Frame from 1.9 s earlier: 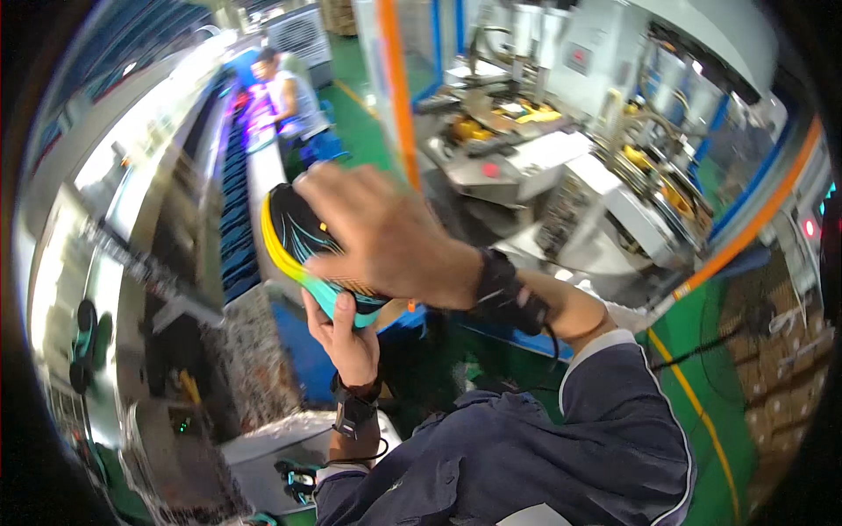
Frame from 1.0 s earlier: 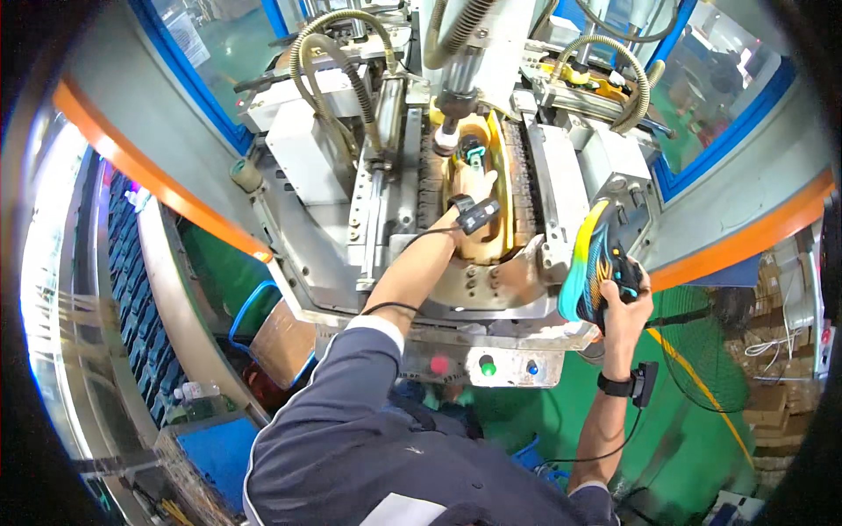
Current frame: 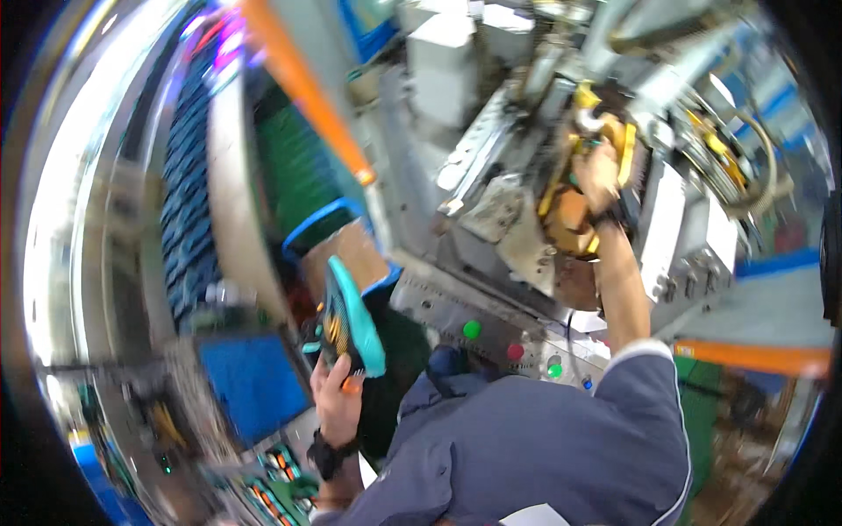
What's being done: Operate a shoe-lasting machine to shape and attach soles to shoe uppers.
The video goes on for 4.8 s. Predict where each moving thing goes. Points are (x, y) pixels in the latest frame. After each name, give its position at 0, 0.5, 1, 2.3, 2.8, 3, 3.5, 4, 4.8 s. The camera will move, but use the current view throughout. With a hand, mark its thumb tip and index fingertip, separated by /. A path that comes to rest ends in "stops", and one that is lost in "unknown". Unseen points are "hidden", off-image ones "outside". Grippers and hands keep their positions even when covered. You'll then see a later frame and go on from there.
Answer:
black shoe with teal and yellow sole: (599, 138) (574, 180) hidden hidden hidden hidden hidden hidden hidden
black shoe with teal and yellow sole: (347, 322) (348, 407) (306, 472) (288, 492) hidden hidden hidden hidden hidden
black shoe with teal and yellow sole: hidden hidden (82, 422) (79, 377) (222, 463) (368, 402) (642, 299) (690, 287) (609, 185)
black shoe with teal and yellow sole: hidden hidden hidden hidden hidden hidden (651, 222) (607, 182) (396, 316)
left hand: (341, 360)/(339, 339) (355, 424)/(357, 414) (310, 472)/(313, 473) (289, 472)/(286, 482) (204, 467)/(239, 438) (331, 427)/(386, 395) (615, 263)/(604, 240) (601, 193)/(587, 177) (368, 345)/(369, 332)
right hand: (582, 154)/(600, 139) (445, 295)/(438, 289) (175, 316)/(165, 312) (83, 368)/(72, 359) (212, 459)/(177, 472) (413, 410)/(367, 407) (649, 318)/(666, 298) (702, 294)/(715, 287) (598, 204)/(618, 185)

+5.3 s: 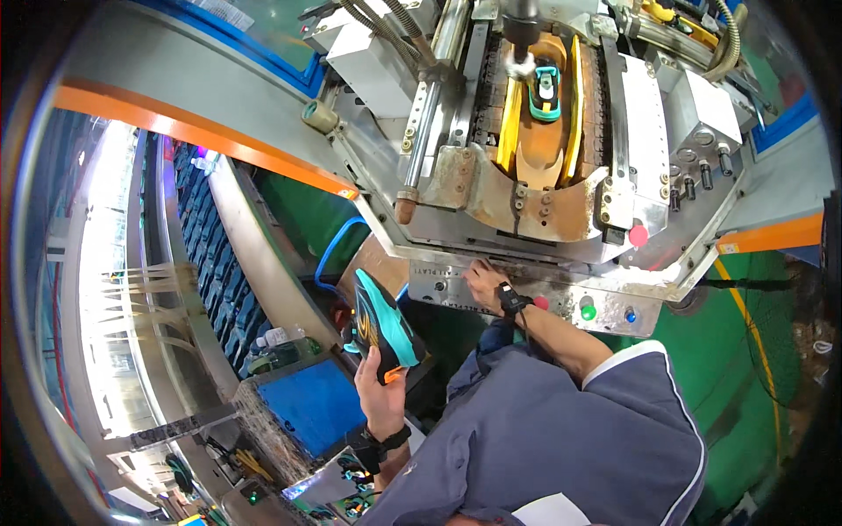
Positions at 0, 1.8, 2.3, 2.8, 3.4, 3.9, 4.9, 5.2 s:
black shoe with teal and yellow sole: (380, 326) (400, 470) (386, 471) (391, 474) (387, 480) stops
black shoe with teal and yellow sole: hidden hidden (209, 506) (205, 498) (212, 469) (486, 269) (629, 84) (566, 89)
black shoe with teal and yellow sole: hidden hidden hidden hidden hidden (593, 151) (557, 124) (364, 222)
left hand: (370, 349)/(379, 339) (402, 469)/(404, 468) (391, 458)/(396, 472) (396, 463)/(400, 475) (328, 480)/(311, 459) (482, 315)/(464, 261) (538, 132)/(543, 131) (367, 277)/(369, 254)
right hand: (473, 286)/(468, 276) (166, 168)/(164, 151) (190, 505)/(203, 523) (202, 497)/(200, 508) (231, 487)/(207, 474) (499, 320)/(517, 249) (634, 79)/(649, 77) (559, 79)/(570, 75)

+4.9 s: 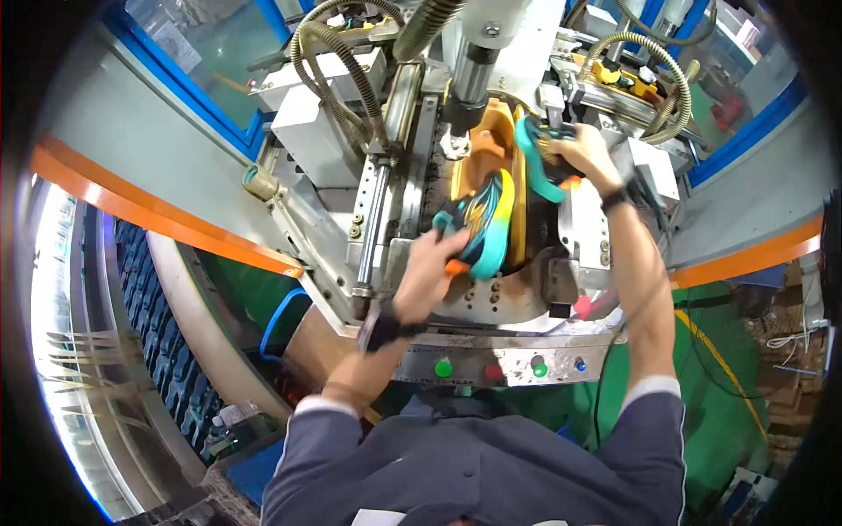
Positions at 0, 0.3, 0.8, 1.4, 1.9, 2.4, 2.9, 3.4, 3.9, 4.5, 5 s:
black shoe with teal and yellow sole: (545, 158) (482, 167) (475, 177) (475, 177) (475, 177) (475, 177) hidden hidden hidden hidden hidden
black shoe with teal and yellow sole: (479, 226) (313, 362) (332, 422) (343, 426) (347, 463) (371, 520) outside outside (459, 493) (646, 289) (593, 189)
black shoe with teal and yellow sole: hidden hidden hidden hidden hidden hidden hidden hidden (628, 321) (554, 191) (549, 247)
left hand: (459, 229)/(464, 224) (320, 395)/(315, 371) (326, 440)/(327, 430) (335, 436)/(338, 426) (346, 460)/(339, 444) (400, 489)/(360, 482) outside outside (413, 456)/(434, 423) (553, 200)/(518, 186) (529, 246)/(528, 238)
right hand: (550, 152)/(564, 145) (474, 157)/(485, 150) (421, 352)/(418, 348) (550, 6)/(590, 2) outside (386, 471)/(357, 447) (359, 519)/(332, 506) outside/(325, 512) (472, 448)/(472, 420) (642, 295)/(653, 272) (590, 179)/(601, 180)

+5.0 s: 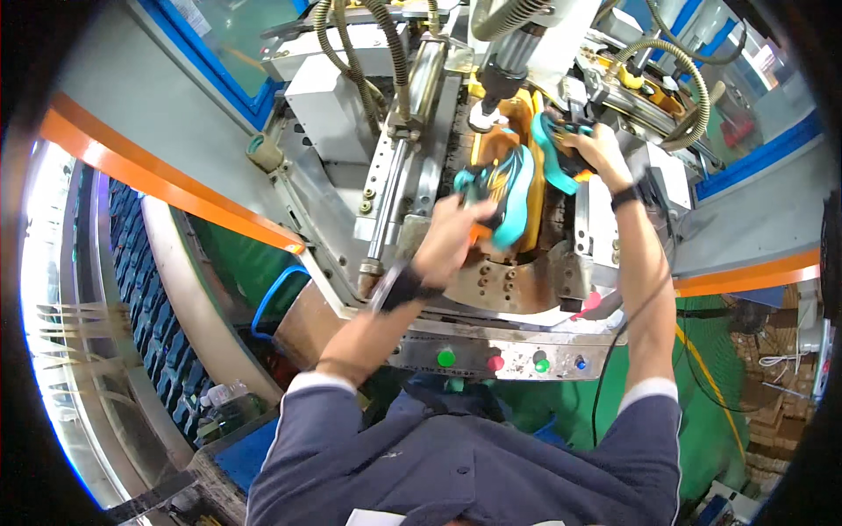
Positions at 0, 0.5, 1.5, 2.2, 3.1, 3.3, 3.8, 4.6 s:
black shoe with teal and yellow sole: hidden hidden hidden hidden hidden hidden (654, 338) (532, 132)
black shoe with teal and yellow sole: (563, 149) (515, 147) hidden hidden hidden hidden hidden hidden
black shoe with teal and yellow sole: (499, 197) (304, 397) outside outside outside stops
black shoe with teal and yellow sole: hidden hidden hidden hidden hidden outside (459, 415) (678, 254)
left hand: (488, 205)/(489, 198) (329, 417)/(318, 394) (377, 524)/(378, 523) (355, 520)/outside outside outside (434, 414)/(454, 383) (528, 150)/(507, 140)
right hand: (560, 139)/(574, 141) (519, 133)/(530, 127) (258, 384)/(249, 379) unknown

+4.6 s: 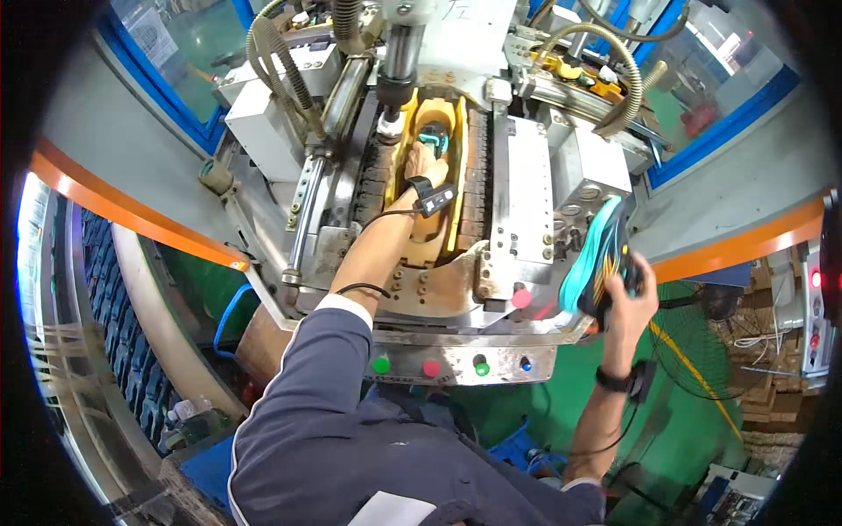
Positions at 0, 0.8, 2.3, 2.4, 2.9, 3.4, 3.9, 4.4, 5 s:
black shoe with teal and yellow sole: (433, 142) (234, 406) (342, 523) hidden hidden hidden outside stops
black shoe with teal and yellow sole: hidden hidden hidden hidden hidden hidden hidden (470, 390) (485, 163)
black shoe with teal and yellow sole: (601, 263) (422, 163) hidden hidden hidden hidden hidden hidden hidden
black shoe with teal and yellow sole: hidden hidden hidden hidden hidden hidden hidden (311, 479) (616, 306)
left hand: (442, 159)/(421, 151) (262, 422)/(260, 406) (346, 517)/outside unknown
right hand: (613, 277)/(632, 254) (434, 144)/(444, 133) unknown

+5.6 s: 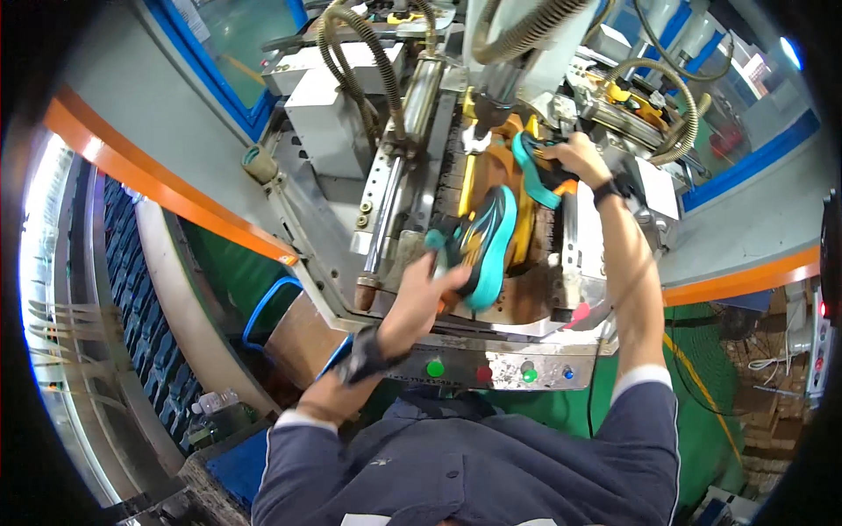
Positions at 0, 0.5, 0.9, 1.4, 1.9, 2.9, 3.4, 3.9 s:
black shoe with teal and yellow sole: (479, 247) (312, 415) (352, 462) outside outside outside hidden hidden
black shoe with teal and yellow sole: (543, 167) (471, 174) (494, 186) (494, 186) hidden hidden hidden hidden
black shoe with teal and yellow sole: hidden hidden hidden hidden hidden hidden outside (609, 365)
left hand: (470, 268)/(469, 253) (332, 445)/(320, 429) (382, 469)/(368, 463) outside outside outside outside/(286, 517) (559, 358)/(542, 313)
right hand: (555, 154)/(569, 152) (440, 161)/(446, 139) (417, 340)/(412, 337) (335, 363)/(330, 360) unknown

